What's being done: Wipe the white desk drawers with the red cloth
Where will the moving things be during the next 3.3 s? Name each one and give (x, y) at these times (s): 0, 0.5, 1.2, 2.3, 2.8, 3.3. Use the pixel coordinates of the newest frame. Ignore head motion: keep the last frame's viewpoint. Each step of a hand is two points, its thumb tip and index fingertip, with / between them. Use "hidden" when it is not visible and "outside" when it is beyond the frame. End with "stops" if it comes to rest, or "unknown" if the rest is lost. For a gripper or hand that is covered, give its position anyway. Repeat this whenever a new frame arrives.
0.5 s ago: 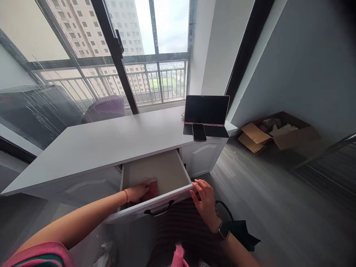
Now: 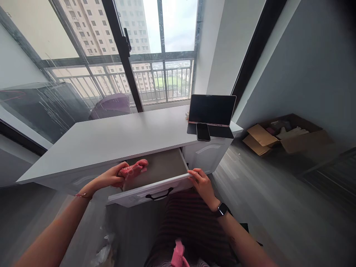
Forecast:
red cloth: (134, 170) (149, 170) (165, 171) (131, 188) (142, 190) (177, 178)
white drawer with black handle: (155, 191) (155, 178) (154, 178) stops
right hand: (189, 177)/(187, 171) (184, 164)/(182, 162) (187, 157)/(182, 164) (176, 163)/(179, 166) stops

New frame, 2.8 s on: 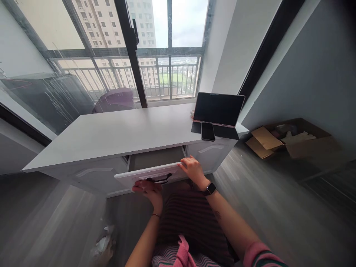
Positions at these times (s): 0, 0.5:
red cloth: (144, 185) (178, 176)
left hand: (153, 186)/(143, 183) (181, 172)/(180, 169)

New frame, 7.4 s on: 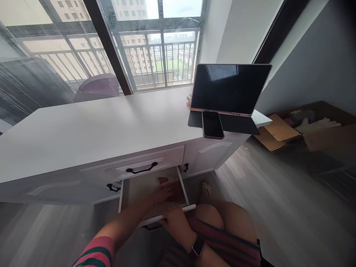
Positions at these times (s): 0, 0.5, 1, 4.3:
red cloth: (170, 189) (164, 183) (158, 178) (127, 205)
right hand: (160, 221)/(161, 218) (159, 217)/(161, 220) (160, 220)/(162, 219) (160, 212)/(161, 209)

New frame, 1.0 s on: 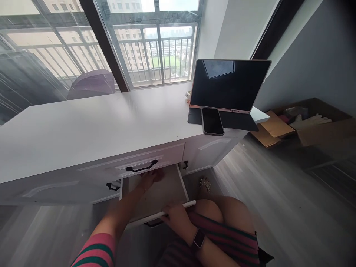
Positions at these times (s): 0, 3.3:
red cloth: (157, 176) (127, 203)
left hand: (156, 179)/(160, 175) (114, 212)/(118, 207)
right hand: (161, 217)/(162, 216) (161, 209)/(162, 206)

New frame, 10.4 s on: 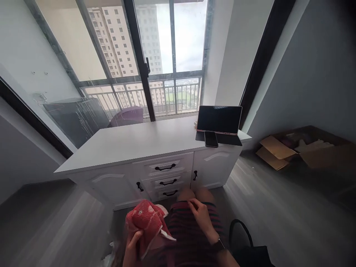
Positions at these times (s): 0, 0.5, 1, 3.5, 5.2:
red cloth: (147, 222) (152, 214) (157, 207) (181, 178) (174, 162)
white drawer with black handle: (165, 165) (161, 167) (164, 167) (174, 192) (170, 187)
right hand: (188, 201)/(186, 203) (167, 171)/(164, 166) (165, 176)/(164, 171) (168, 206)/(166, 203) (177, 188)/(174, 184)

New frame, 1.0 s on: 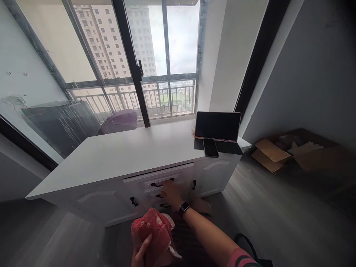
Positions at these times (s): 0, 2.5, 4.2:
red cloth: (154, 234) (180, 191) (172, 173)
white drawer with black handle: (161, 180) (174, 212) (170, 211)
left hand: (150, 231)/(149, 230) (179, 206)/(187, 197) (178, 173)/(178, 177)
right hand: (163, 191)/(161, 185) (167, 229)/(165, 226) (178, 210)/(173, 205)

